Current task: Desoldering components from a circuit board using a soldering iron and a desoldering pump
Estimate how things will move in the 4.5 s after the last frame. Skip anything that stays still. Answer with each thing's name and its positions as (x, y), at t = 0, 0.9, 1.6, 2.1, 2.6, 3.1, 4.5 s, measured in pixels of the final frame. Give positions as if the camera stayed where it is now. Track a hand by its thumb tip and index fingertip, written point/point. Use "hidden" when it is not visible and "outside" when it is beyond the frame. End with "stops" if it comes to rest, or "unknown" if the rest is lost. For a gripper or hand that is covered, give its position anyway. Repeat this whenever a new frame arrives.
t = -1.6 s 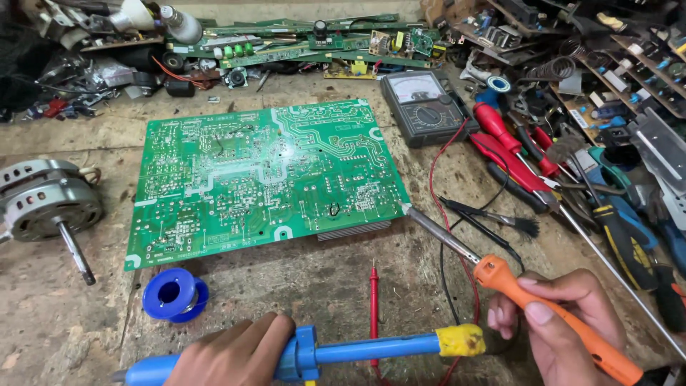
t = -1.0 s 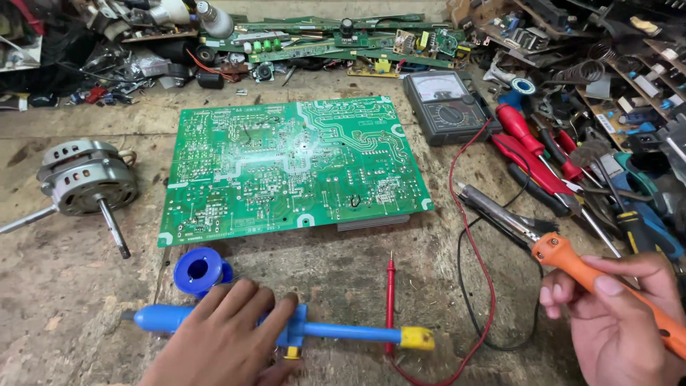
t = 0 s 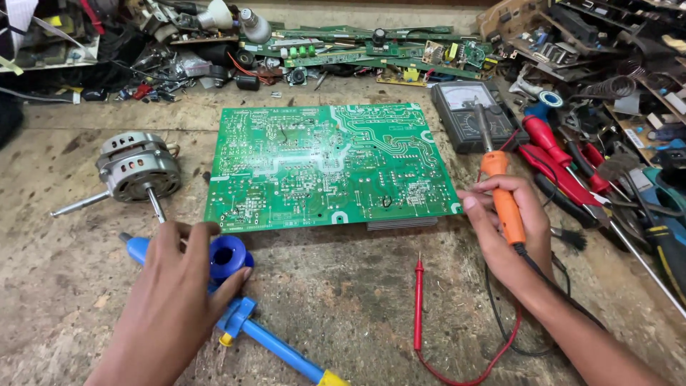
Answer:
orange soldering iron: (496, 175) (518, 207) (494, 207) (495, 204) (622, 171) (539, 237) (534, 248)
blue solder wire spool: (227, 258) (333, 271) (401, 250) (386, 235) (349, 228) (359, 233) (367, 237)
left hand: (246, 273)/(219, 239) (361, 288)/(319, 214) (423, 267)/(391, 218) (402, 266)/(387, 213) (358, 259)/(355, 213) (351, 259)/(363, 214) (366, 261)/(373, 219)
right hand: (468, 198)/(482, 190) (468, 268)/(515, 240) (448, 274)/(494, 243) (456, 259)/(499, 234) (654, 202)/(632, 173) (570, 241)/(559, 234) (567, 253)/(559, 247)

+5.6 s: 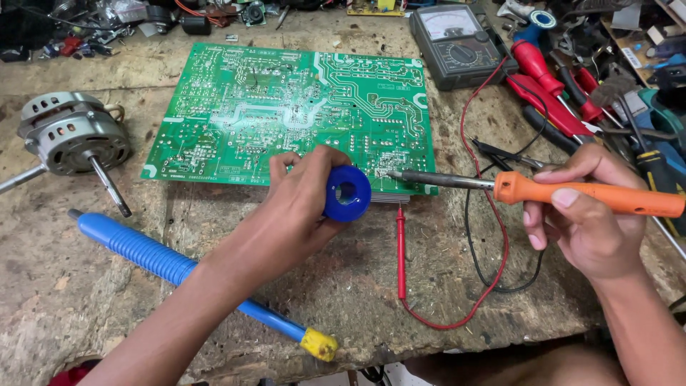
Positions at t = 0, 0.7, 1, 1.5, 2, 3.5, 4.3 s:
orange soldering iron: (525, 189) (525, 195) (525, 195) (522, 200) (520, 206) (493, 242) (487, 240)
right hand: (557, 192)/(554, 187) (558, 199)/(553, 192) (557, 202)/(556, 192) (553, 208)/(550, 199) (549, 218)/(547, 206) (508, 254)/(509, 236) (503, 271)/(505, 242)

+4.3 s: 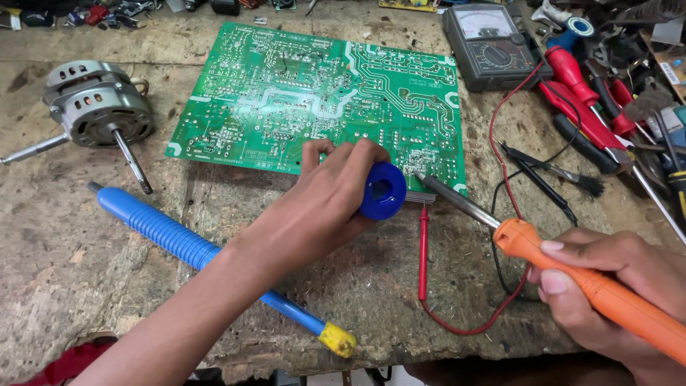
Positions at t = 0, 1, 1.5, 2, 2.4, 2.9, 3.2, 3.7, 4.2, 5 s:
orange soldering iron: (531, 247) (528, 260) (528, 261) (537, 252) (537, 253) (523, 264) (530, 260) stops
right hand: (547, 280)/(550, 250) (537, 278)/(544, 260) (542, 276)/(548, 262) (554, 274)/(559, 257) (555, 271)/(559, 257) (534, 282)/(540, 264) (540, 277)/(551, 265) (541, 278)/(548, 264) (538, 282)/(545, 263) (543, 275)/(546, 257)

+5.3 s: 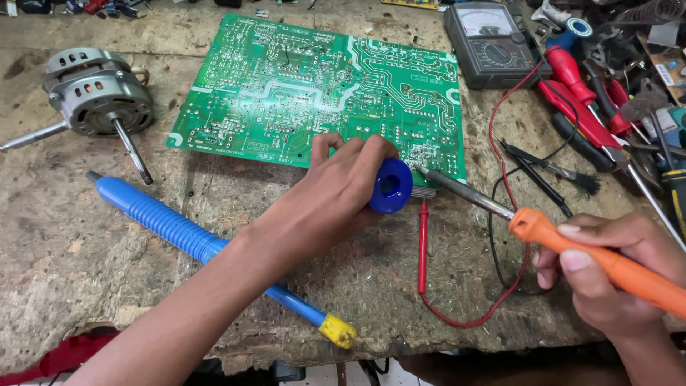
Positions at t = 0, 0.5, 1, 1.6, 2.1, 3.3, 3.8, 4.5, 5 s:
orange soldering iron: (544, 234) (561, 213) (551, 216) (547, 218) (548, 218) (543, 226) (534, 231) (528, 238) (529, 237)
left hand: (374, 208)/(389, 165) (376, 208)/(390, 165) (375, 204)/(391, 160) (377, 201)/(391, 160) (376, 204)/(392, 160) (371, 200)/(389, 158) (375, 199)/(392, 157) (370, 198)/(393, 156) (375, 193)/(393, 157)
right hand: (567, 248)/(562, 230) (593, 227)/(596, 215) (582, 226)/(588, 217) (578, 233)/(580, 220) (577, 233)/(579, 220) (569, 244)/(560, 225) (556, 248)/(543, 228) (551, 262)/(549, 238) (549, 260)/(546, 237)

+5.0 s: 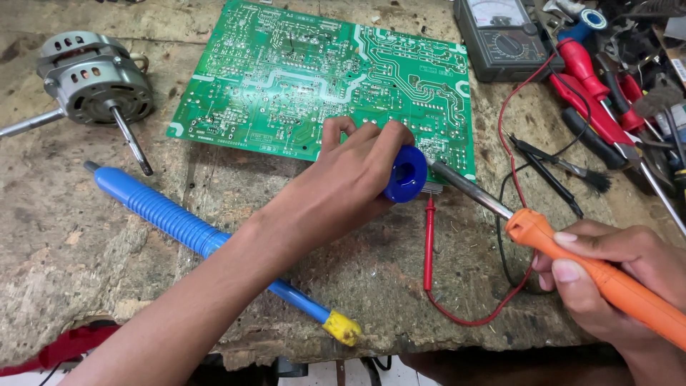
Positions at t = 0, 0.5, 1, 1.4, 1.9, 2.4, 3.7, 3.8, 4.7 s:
orange soldering iron: (541, 237) (543, 236) (540, 238) (534, 247) (539, 241) (546, 240) (557, 273) (539, 272) (512, 267)
blue solder wire spool: (405, 174) (406, 174) (403, 172) (403, 172) (403, 173) (404, 174) (390, 173) stops
left hand: (383, 188)/(403, 152) (385, 191)/(405, 152) (384, 184)/(404, 150) (385, 185)/(403, 148) (383, 187)/(403, 149) (388, 187)/(403, 151) (378, 195)/(390, 146) stops
right hand: (563, 261)/(560, 237) (563, 258)/(558, 237) (558, 264)/(548, 237) (545, 271)/(553, 250) (549, 270)/(546, 244) (568, 269)/(560, 242) (594, 275)/(538, 309) (577, 279)/(540, 298) (538, 283)/(547, 280)

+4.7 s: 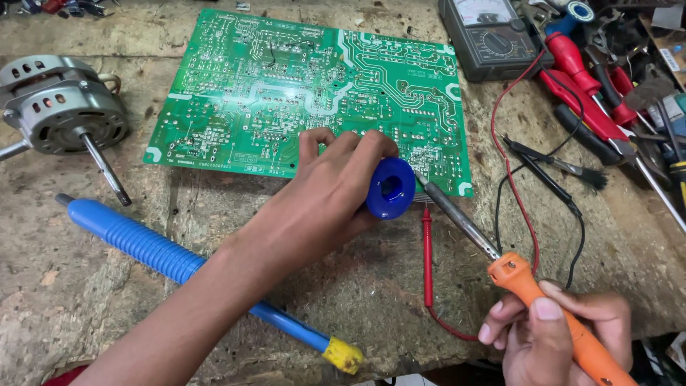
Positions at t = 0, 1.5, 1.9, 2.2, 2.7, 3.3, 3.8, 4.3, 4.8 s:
orange soldering iron: (520, 283) (507, 288) stops
right hand: (549, 301)/(557, 296) (531, 311)/(541, 306) stops

